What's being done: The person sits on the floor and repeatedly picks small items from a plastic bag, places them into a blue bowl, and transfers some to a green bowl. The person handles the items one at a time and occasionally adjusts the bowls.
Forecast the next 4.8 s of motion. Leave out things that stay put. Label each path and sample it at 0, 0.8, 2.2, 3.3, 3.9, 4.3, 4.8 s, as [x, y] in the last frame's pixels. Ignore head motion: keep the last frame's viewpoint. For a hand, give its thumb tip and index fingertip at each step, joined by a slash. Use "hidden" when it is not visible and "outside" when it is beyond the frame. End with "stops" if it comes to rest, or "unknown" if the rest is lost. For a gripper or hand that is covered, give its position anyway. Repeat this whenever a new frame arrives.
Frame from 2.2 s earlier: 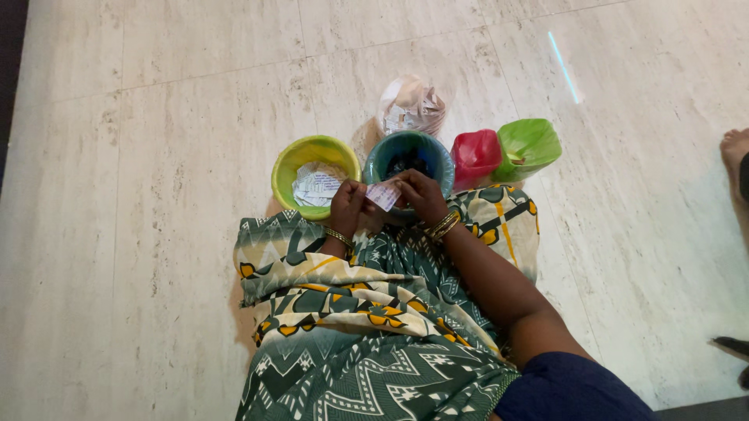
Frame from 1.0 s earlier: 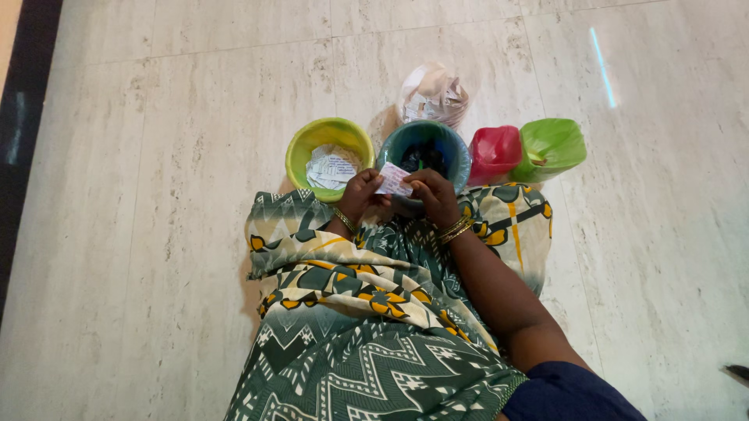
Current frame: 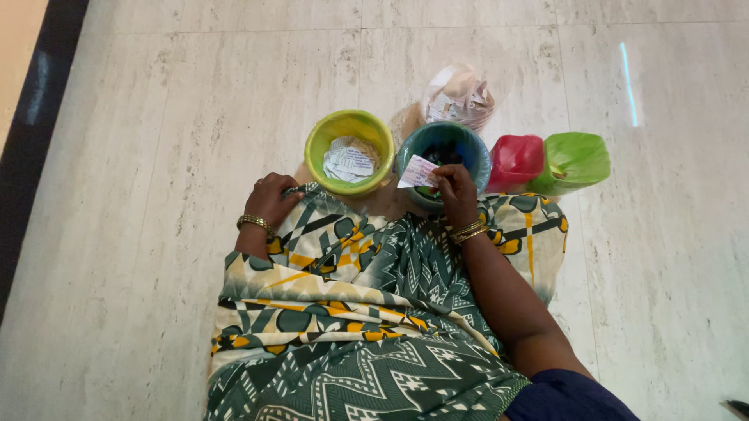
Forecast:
white paper slip with pink writing: [419, 173] [422, 177] [424, 169] [402, 165] [406, 168] [403, 170] [366, 143]
left hand: [304, 196]/[298, 188] [259, 189]/[250, 188] [403, 183]/[401, 159] [400, 177]/[409, 177] [392, 169]/[404, 171] [389, 164]/[401, 165] [355, 145]/[358, 142]
right hand: [441, 177]/[439, 172] [442, 181]/[441, 177] [443, 172]/[438, 155] [425, 193]/[417, 153] [422, 181]/[421, 174] [421, 180]/[416, 170] [430, 179]/[425, 169]

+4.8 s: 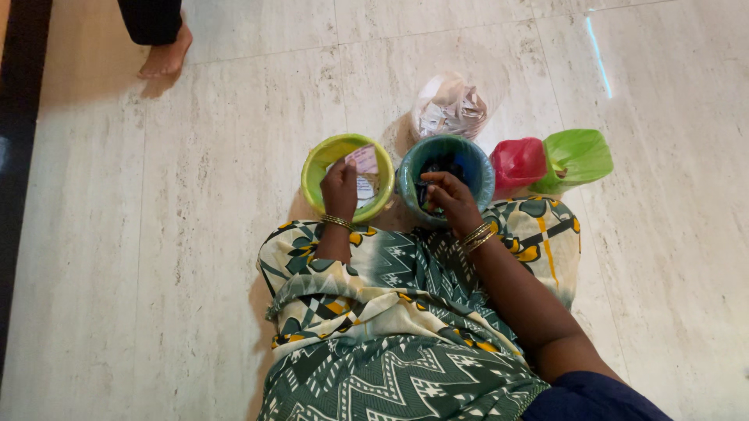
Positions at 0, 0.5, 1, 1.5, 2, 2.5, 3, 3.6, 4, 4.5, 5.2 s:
left hand: [352, 164]/[355, 160] [345, 161]/[347, 154] [430, 201]/[433, 196] [436, 203]/[440, 199] stops
right hand: [431, 188]/[424, 179] [447, 179]/[438, 172] [488, 101]/[479, 93] [462, 108]/[466, 111] [454, 122]/[459, 127] [455, 89]/[455, 87] [463, 115]/[462, 115] [461, 109]/[469, 109] [458, 120]/[466, 119] [453, 95]/[460, 91] [443, 97]/[454, 95]

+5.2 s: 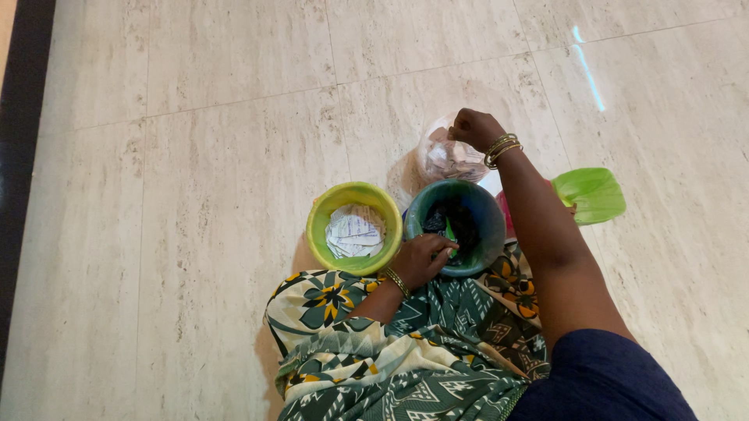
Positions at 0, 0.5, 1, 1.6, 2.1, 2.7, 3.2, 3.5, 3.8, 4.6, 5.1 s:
corrugated cardboard scrap: hidden [463, 121] [453, 195] [439, 229] [437, 229] [430, 223] [433, 226] [480, 198] [578, 180] hidden hidden
left hand: [449, 251]/[453, 248] [448, 251]/[452, 247] [429, 226]/[432, 218] [431, 233]/[432, 234] [427, 232]/[427, 233] [421, 229]/[422, 226] [424, 232]/[423, 232] [415, 229]/[418, 222] [419, 235]/[423, 230] [421, 236]/[426, 232] [431, 240]/[435, 237]
right hand: [449, 135]/[460, 132] [473, 118]/[465, 118] [465, 198]/[463, 175] [449, 227]/[448, 198] [457, 221]/[450, 204] [444, 232]/[442, 226] [446, 231]/[445, 219] [495, 205]/[492, 196] [591, 188]/[592, 177] [567, 180]/[566, 172] [468, 125]/[467, 127]

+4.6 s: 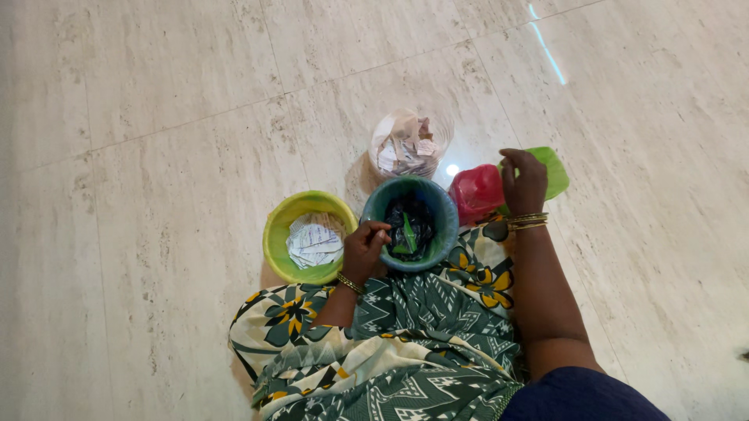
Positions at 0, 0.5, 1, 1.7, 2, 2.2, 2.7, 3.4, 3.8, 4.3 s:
smooth brown cardboard scrap: hidden hidden hidden hidden [408, 119] [403, 126] [410, 207] [397, 232] stops
right hand: [506, 161]/[504, 153] [413, 121]/[412, 123] [419, 137]/[423, 139] [422, 123]/[424, 121] [414, 109]/[411, 108] [412, 124]/[409, 122] [419, 202]/[412, 198] [408, 232]/[402, 223] [415, 228]/[411, 229] [413, 232]/[409, 232]

